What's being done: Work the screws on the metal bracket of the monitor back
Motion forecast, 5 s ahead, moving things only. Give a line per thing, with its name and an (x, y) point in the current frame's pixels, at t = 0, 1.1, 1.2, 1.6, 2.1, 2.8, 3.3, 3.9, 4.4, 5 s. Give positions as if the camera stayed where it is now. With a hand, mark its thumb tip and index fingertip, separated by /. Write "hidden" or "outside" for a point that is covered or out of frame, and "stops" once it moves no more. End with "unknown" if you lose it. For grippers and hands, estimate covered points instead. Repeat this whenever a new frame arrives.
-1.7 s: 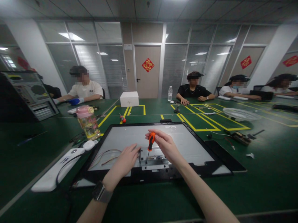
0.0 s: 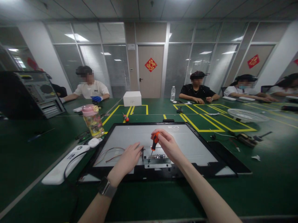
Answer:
right hand: (158, 134)/(154, 134) (158, 134)/(153, 130) stops

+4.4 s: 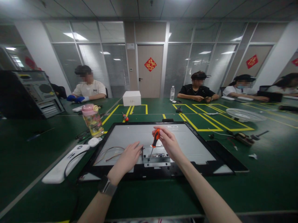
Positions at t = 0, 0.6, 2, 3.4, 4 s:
orange and black screwdriver: (154, 143) (153, 143) (154, 144) (153, 143) (166, 138)
right hand: (159, 130)/(155, 128) (156, 133)/(154, 129) (157, 133)/(154, 129) (157, 133)/(153, 127) (161, 129)/(162, 124)

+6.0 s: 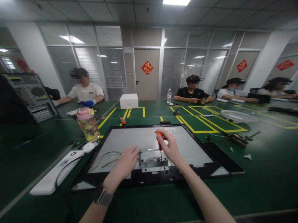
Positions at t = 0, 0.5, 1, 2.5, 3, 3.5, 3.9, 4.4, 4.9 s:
right hand: (157, 135)/(155, 135) (162, 131)/(158, 135) (162, 132)/(156, 133) (161, 134)/(159, 134) (163, 133)/(158, 129) (164, 131)/(159, 131) (163, 133)/(163, 137) (162, 133)/(162, 134) (163, 133)/(161, 132)

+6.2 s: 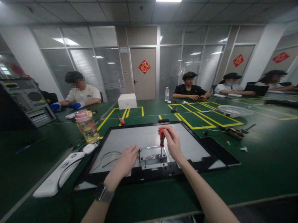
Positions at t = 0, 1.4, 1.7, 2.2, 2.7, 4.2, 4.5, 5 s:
right hand: (164, 130)/(159, 130) (159, 133)/(158, 132) (161, 132)/(157, 130) (161, 132)/(157, 130) (158, 133)/(156, 131) (161, 131)/(157, 129) (156, 135)/(154, 133) (159, 134)/(155, 130)

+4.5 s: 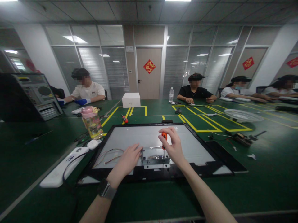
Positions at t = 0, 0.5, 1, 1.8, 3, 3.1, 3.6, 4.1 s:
right hand: (161, 135)/(159, 134) (164, 134)/(160, 130) (162, 135)/(161, 131) (163, 134)/(161, 130) (167, 134)/(162, 130) (165, 134)/(161, 130) stops

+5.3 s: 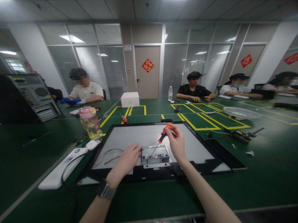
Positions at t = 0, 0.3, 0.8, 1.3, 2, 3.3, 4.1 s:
orange and black screwdriver: (160, 141) (157, 143) (155, 145) stops
right hand: (166, 127)/(166, 125) (160, 132)/(161, 129) (156, 136)/(157, 131) (155, 140)/(155, 138) (159, 134)/(152, 130) (158, 135)/(152, 129) (158, 136)/(152, 131)

